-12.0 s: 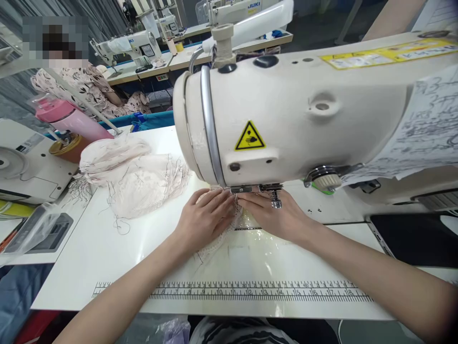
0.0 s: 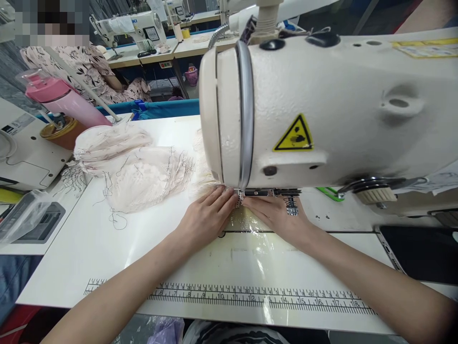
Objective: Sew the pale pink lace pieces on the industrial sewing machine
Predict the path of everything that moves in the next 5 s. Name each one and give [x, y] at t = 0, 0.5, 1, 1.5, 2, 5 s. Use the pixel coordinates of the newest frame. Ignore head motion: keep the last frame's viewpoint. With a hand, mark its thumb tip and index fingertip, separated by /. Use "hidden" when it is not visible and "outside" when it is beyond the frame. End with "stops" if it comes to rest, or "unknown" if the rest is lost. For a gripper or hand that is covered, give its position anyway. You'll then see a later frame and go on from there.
pale pink lace piece: [217, 188] [215, 188] [214, 187] [212, 184] [212, 184] [205, 182]
pale pink lace piece: [147, 180] [147, 180] [147, 180] [147, 180] [147, 180] [234, 270]
left hand: [230, 210]/[237, 197] [230, 214]/[240, 198] [230, 212]/[244, 200] [231, 210]/[237, 195] [231, 210]/[235, 194] [232, 221]/[237, 212]

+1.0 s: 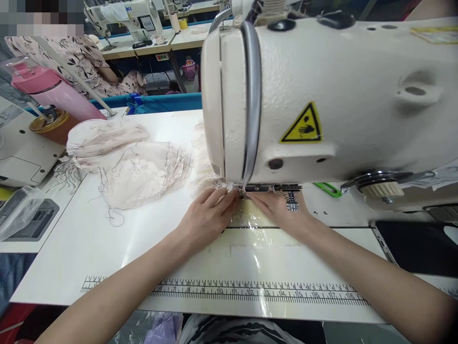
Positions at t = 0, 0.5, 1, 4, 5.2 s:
pale pink lace piece: [213, 183] [211, 180] [211, 180] [203, 178] [203, 178]
pale pink lace piece: [143, 176] [143, 176] [143, 176] [237, 269] [227, 226]
left hand: [229, 209]/[243, 196] [230, 207]/[236, 191] [231, 206]/[235, 190] [232, 217]/[236, 209] [242, 211]/[243, 193]
right hand: [253, 194]/[244, 191] [249, 204]/[240, 197] [246, 206]/[238, 193] unknown

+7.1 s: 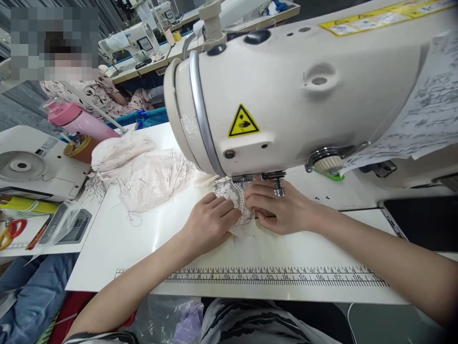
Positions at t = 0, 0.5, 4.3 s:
pale pink lace piece: [230, 203] [228, 202] [227, 190]
left hand: [230, 211]/[238, 217] [231, 214]/[239, 209] [227, 201]/[234, 197]
right hand: [260, 207]/[250, 210] [250, 209]/[242, 213] unknown

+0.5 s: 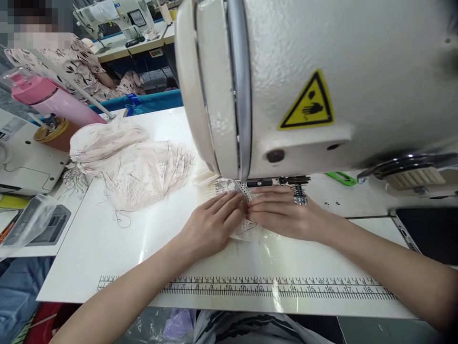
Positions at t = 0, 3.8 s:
pale pink lace piece: [233, 205] [230, 192]
left hand: [235, 220]/[244, 214] [231, 204]/[238, 200]

